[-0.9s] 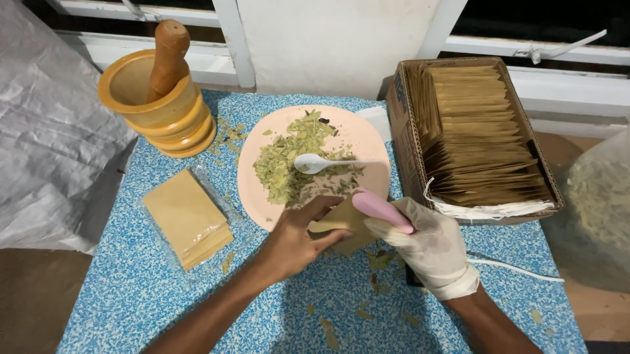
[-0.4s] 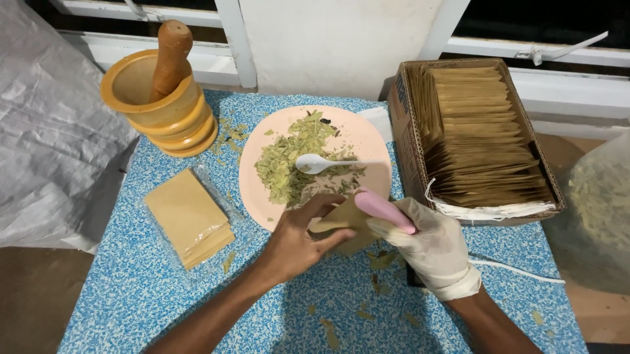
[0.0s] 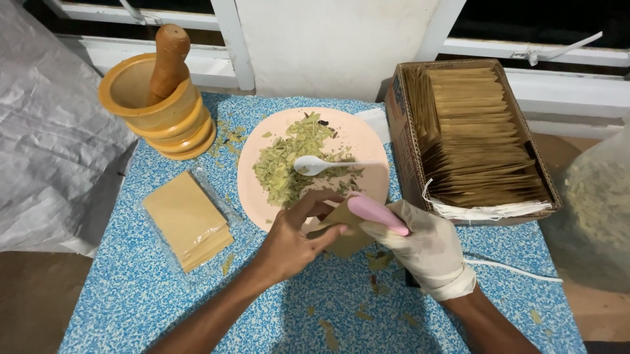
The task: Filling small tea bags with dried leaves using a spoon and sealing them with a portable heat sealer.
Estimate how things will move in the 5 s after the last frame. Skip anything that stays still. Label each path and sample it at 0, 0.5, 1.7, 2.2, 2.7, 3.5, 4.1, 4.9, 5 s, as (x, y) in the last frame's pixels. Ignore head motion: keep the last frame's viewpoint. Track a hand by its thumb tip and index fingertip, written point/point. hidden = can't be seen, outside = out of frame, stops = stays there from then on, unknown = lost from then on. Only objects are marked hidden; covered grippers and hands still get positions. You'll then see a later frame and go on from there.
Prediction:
pink portable heat sealer: (378, 214) (391, 206) (380, 211) stops
left hand: (343, 229)/(342, 199) (342, 235)/(342, 200) (342, 232)/(342, 197) (344, 232)/(343, 196) (343, 226)/(343, 198) (334, 214)/(337, 214) (333, 216)/(333, 217) stops
right hand: (369, 224)/(385, 224) (378, 217)/(392, 213) (372, 223)/(387, 220) (370, 224)/(386, 224) (376, 222)/(391, 223) (372, 224)/(387, 220) (372, 226)/(389, 220) (370, 225)/(385, 219) (366, 225)/(383, 219)

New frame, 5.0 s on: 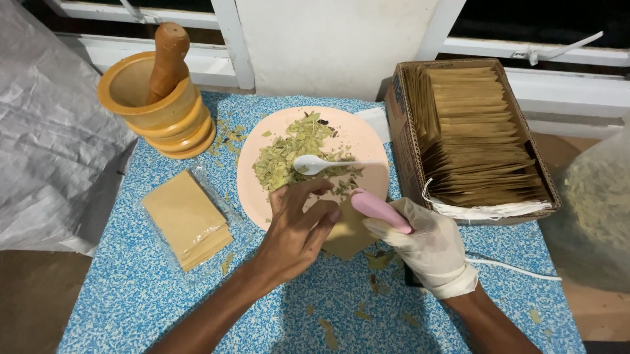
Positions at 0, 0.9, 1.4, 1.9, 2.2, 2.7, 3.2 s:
brown paper tea bag: (345, 227) (350, 223) (347, 226) (347, 225) (344, 218) (349, 210) (348, 212)
pink portable heat sealer: (381, 210) (391, 205) (382, 211) (382, 212) (387, 208) (471, 257) (488, 266)
left hand: (332, 214)/(332, 218) (335, 215)/(330, 222) (337, 218)/(332, 222) (337, 215)/(329, 220) (334, 213)/(328, 215) (325, 205)/(325, 204) (323, 205)/(327, 206)
right hand: (365, 225)/(381, 219) (378, 216)/(393, 211) (370, 223)/(383, 218) (373, 223)/(386, 219) (380, 229)/(393, 205) (466, 284)/(454, 230) (477, 285)/(508, 246)

